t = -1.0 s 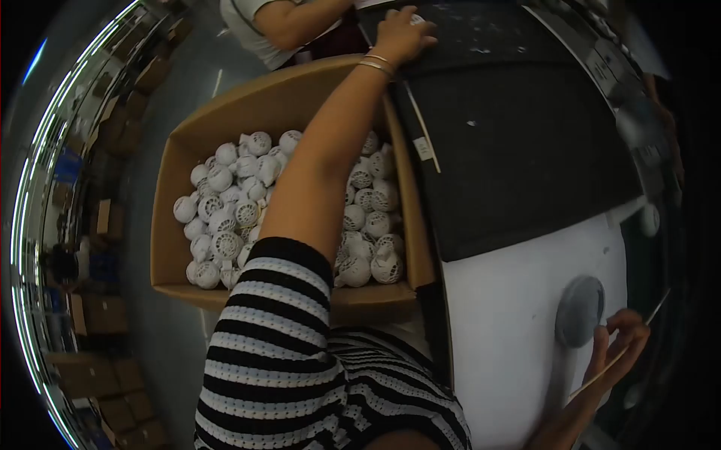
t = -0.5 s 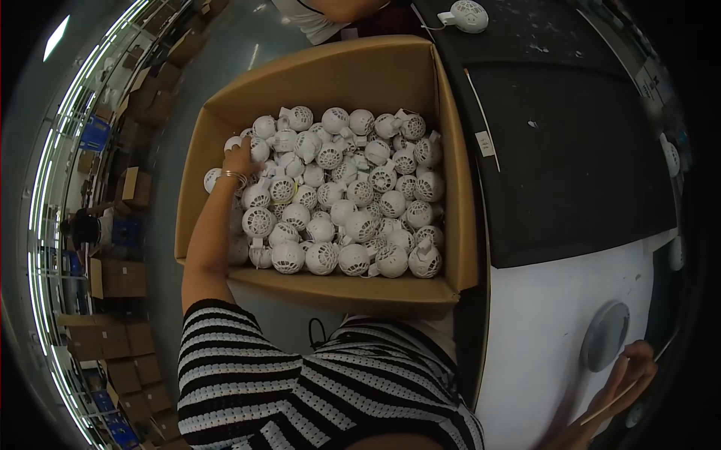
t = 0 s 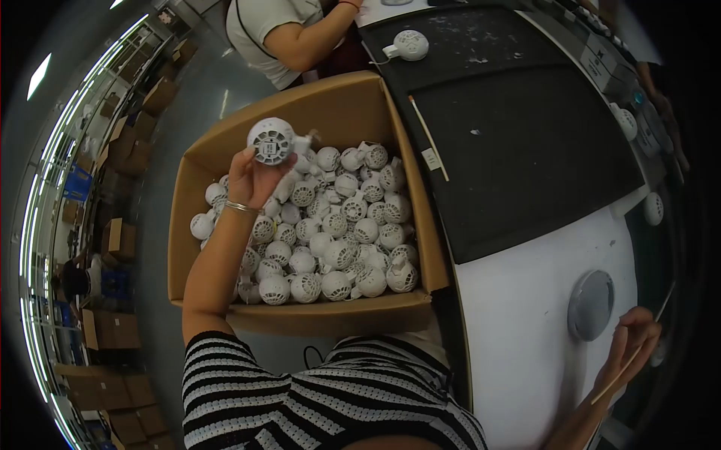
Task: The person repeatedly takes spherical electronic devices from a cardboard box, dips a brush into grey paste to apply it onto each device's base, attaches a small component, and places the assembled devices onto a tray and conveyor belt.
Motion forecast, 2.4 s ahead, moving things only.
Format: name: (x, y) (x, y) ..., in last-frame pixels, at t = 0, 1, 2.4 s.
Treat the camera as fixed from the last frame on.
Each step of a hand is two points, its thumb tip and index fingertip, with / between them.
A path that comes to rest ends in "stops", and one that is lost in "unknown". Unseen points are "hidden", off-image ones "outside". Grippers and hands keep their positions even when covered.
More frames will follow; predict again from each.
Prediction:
white spherical device: (272, 141) (466, 38) (541, 55)
thin wooden brush: (636, 351) (657, 328) (668, 320)
left hand: (246, 149)/(271, 126) (460, 48)/(454, 24) (605, 166)/(616, 209)
right hand: (623, 323)/(630, 337) (651, 303)/(662, 315) unknown

